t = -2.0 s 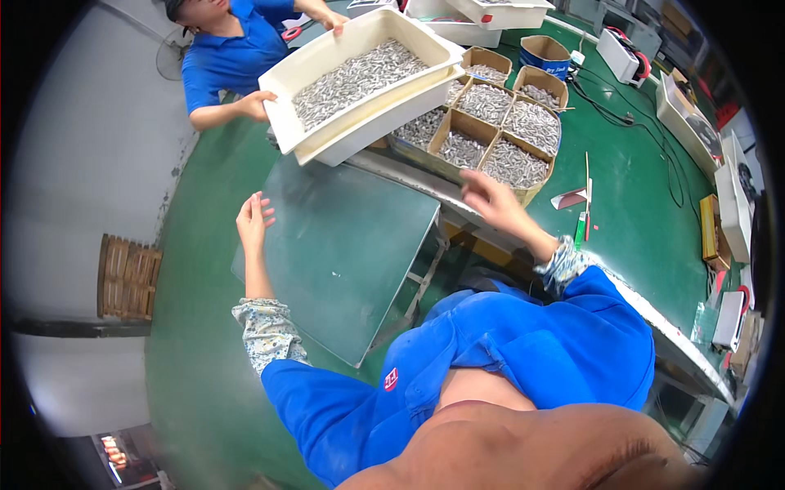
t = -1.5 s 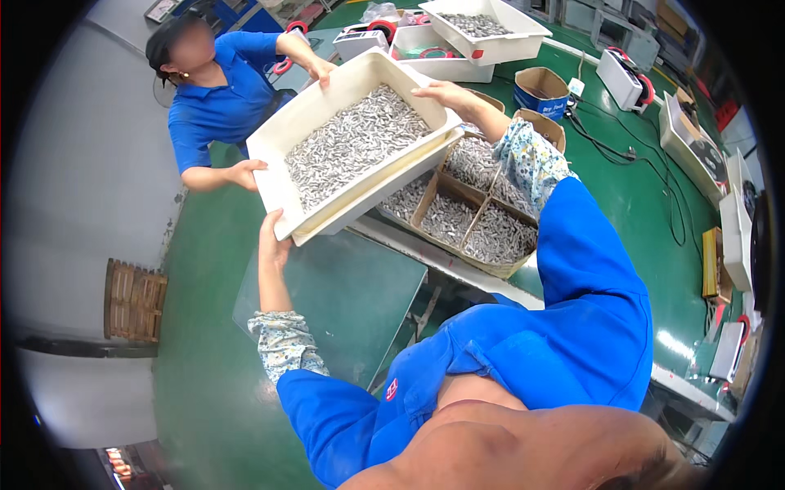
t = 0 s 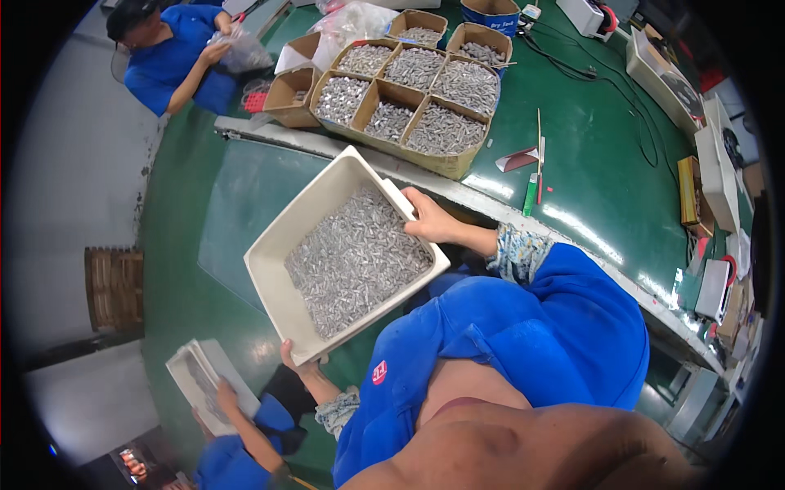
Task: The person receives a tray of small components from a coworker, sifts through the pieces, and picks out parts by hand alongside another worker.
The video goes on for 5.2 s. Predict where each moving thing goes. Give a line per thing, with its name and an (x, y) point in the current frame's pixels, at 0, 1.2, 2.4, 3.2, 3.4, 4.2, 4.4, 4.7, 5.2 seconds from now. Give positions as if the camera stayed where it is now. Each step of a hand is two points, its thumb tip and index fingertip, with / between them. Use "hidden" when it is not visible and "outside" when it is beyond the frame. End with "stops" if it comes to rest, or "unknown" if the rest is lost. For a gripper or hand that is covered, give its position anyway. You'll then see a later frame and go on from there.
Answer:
cream plastic tray of grey metal parts: (347, 255) (334, 259) (619, 157) (607, 179) stops
small silver metal piece: hidden hidden hidden hidden hidden (480, 161) (500, 145) (524, 105) (504, 59)
folded reddish sandpaper: (518, 159) (518, 159) (518, 159) (518, 159) (502, 191) (514, 187) stops
left hand: (287, 342)/(292, 322) (210, 302)/(205, 288) (373, 281)/(350, 265) (356, 274)/(344, 269) (355, 276)/(344, 272) stops
right hand: (405, 226)/(398, 201) (367, 227)/(361, 204) (658, 276)/(673, 272) (538, 184)/(538, 177) (500, 179)/(501, 175) (481, 166)/(482, 161) (504, 149)/(496, 141) (527, 106)/(515, 101) (504, 48)/(500, 47)

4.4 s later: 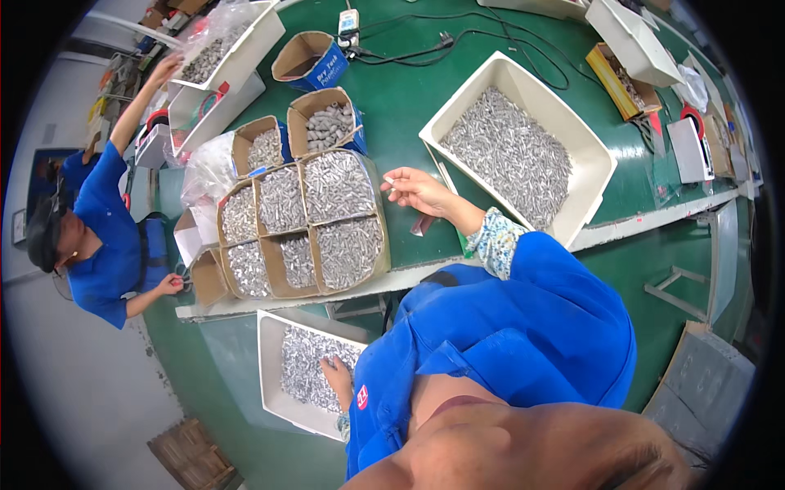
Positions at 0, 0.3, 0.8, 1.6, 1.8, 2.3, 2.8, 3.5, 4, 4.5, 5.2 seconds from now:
small silver metal piece: (390, 181) (383, 132) (347, 99) (361, 318) (361, 348) hidden hidden hidden hidden hidden hidden
left hand: (335, 357)/(325, 357) (337, 359)/(327, 361) (338, 359)/(329, 361) (347, 347)/(343, 346) (334, 364)/(331, 360) (340, 354)/(321, 342) (351, 383)/(347, 378) (350, 388)/(345, 383) (343, 384)/(342, 384) (329, 353)/(324, 346) (329, 360)/(330, 357)
right hand: (394, 183)/(386, 179) (385, 132)/(373, 133) (341, 89)/(339, 89) (366, 319)/(357, 317) (369, 345)/(359, 345) (338, 341)/(324, 341) (357, 353)/(357, 350) (365, 360)/(356, 360) (343, 339)/(340, 339) (358, 355)/(354, 354) (258, 347)/(239, 332)

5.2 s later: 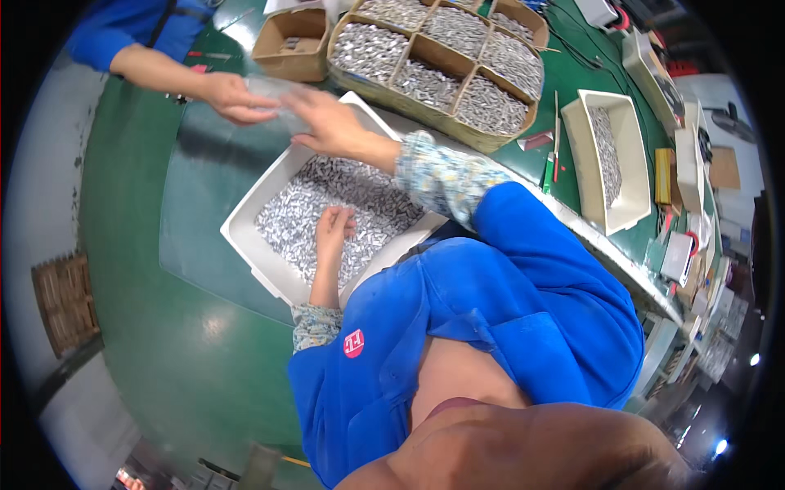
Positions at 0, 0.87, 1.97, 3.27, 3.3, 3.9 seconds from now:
small clear plastic bag: (277, 100) (509, 233) hidden hidden hidden hidden
left hand: (345, 211)/(345, 209) (349, 207)/(342, 201) (419, 108)/(408, 104) (382, 206)/(376, 203) (396, 204)/(390, 199) (280, 254)/(259, 250)
right hand: (296, 134)/(292, 100) (529, 247)/(527, 240) (592, 222)/(597, 221) (485, 226)/(481, 214) (482, 217)/(477, 204) (416, 185)/(410, 169)

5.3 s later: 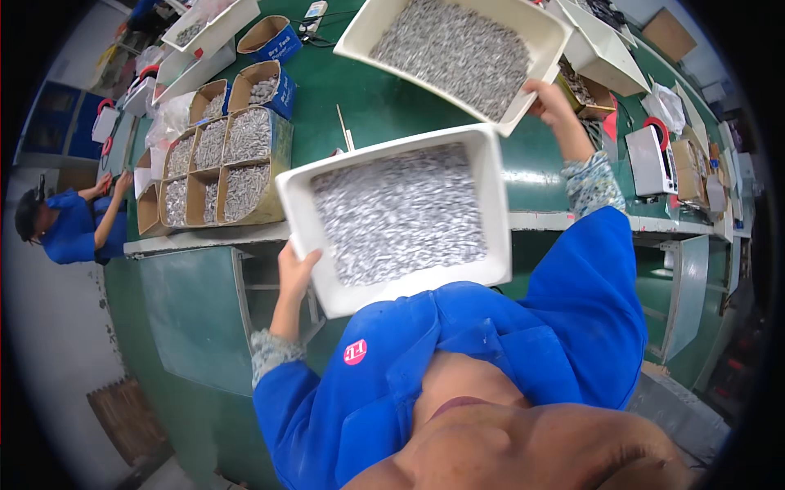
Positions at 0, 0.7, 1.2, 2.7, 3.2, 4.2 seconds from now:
cream plastic tray of grey metal parts: (454, 49) (374, 60) (337, 70) stops
white plastic tray of shiny silver parts: (396, 218) (412, 141) (380, 114) stops
handful of grey metal parts: hidden hidden hidden (231, 170) (245, 188) (245, 188)
left hand: (319, 253)/(312, 235) (390, 166)/(391, 158) (323, 91)/(311, 94) (217, 170)/(222, 162) (212, 199)/(220, 188) (250, 191)/(251, 178)
right hand: (523, 84)/(522, 84) (455, 52)/(456, 54) (385, 74)/(395, 59) (234, 159)/(234, 155) (257, 167)/(247, 168) (351, 80)/(359, 62)

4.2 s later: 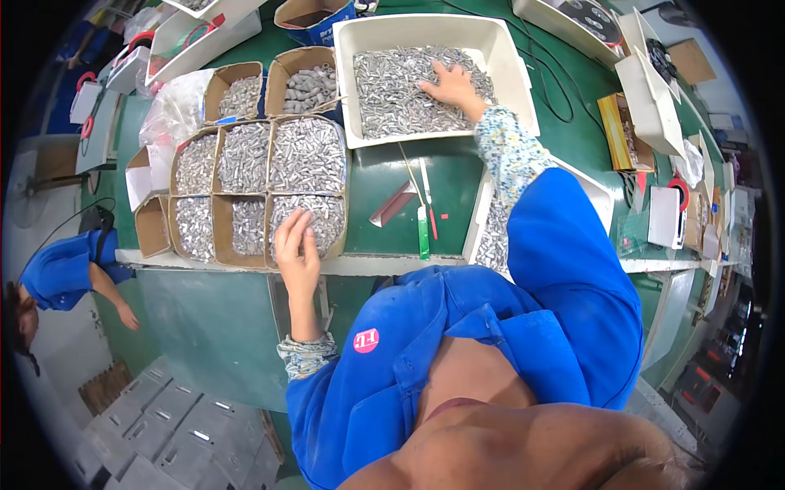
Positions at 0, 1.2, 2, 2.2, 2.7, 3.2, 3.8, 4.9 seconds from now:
left hand: (312, 230)/(313, 214) (272, 233)/(264, 217) (296, 223)/(280, 212) (250, 301)/(241, 300) (210, 484)/outside (166, 489)/outside (102, 407)/(83, 411) (155, 381)/(134, 383)
right hand: (420, 86)/(430, 64) (291, 216)/(280, 203) (322, 189)/(307, 190) (347, 184)/(330, 171) (355, 205)/(344, 203) (361, 208)/(351, 208) (380, 194)/(370, 195) (388, 201)/(379, 200)

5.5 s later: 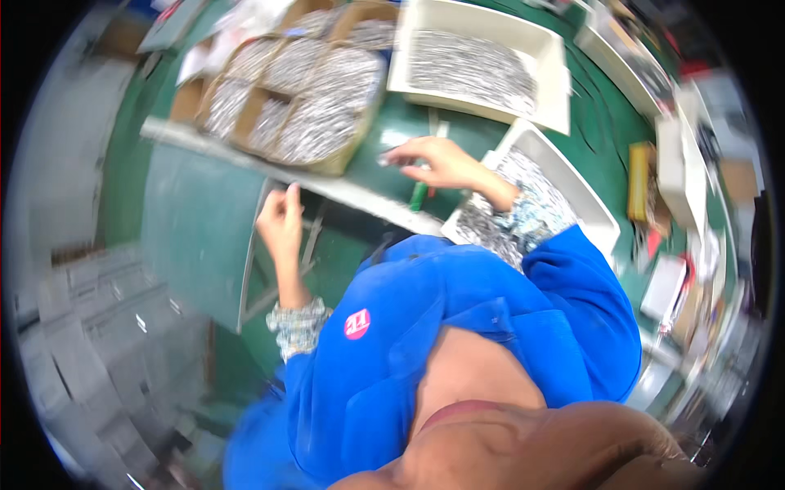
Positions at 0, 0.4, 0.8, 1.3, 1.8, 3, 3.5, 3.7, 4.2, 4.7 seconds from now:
green utility knife: (420, 192) (420, 192) (420, 192) (402, 142) (403, 154) stops
folded reddish sandpaper: (413, 156) (413, 156) (413, 156) (413, 137) (401, 139) stops
thin red-handled file: (446, 171) (446, 171) (446, 171) (446, 171) (432, 149) (413, 160) stops
left hand: (294, 188)/(294, 203) (373, 180)/(369, 179) (421, 209)/(410, 186) (398, 155)/(389, 145) (430, 184)/(434, 166) (467, 214)/(471, 213) (481, 211)/(479, 211) (485, 219)/(482, 222) (487, 204)/(494, 217) (489, 223)/(489, 226)
right hand: (407, 171)/(393, 159) (515, 169)/(513, 162) (511, 258)/(524, 232) (511, 260)/(521, 235) (509, 278)/(525, 246) (501, 227)/(496, 224) (524, 239)/(521, 239) (514, 239)/(515, 237) (491, 239)/(492, 224) (562, 248)/(564, 240)

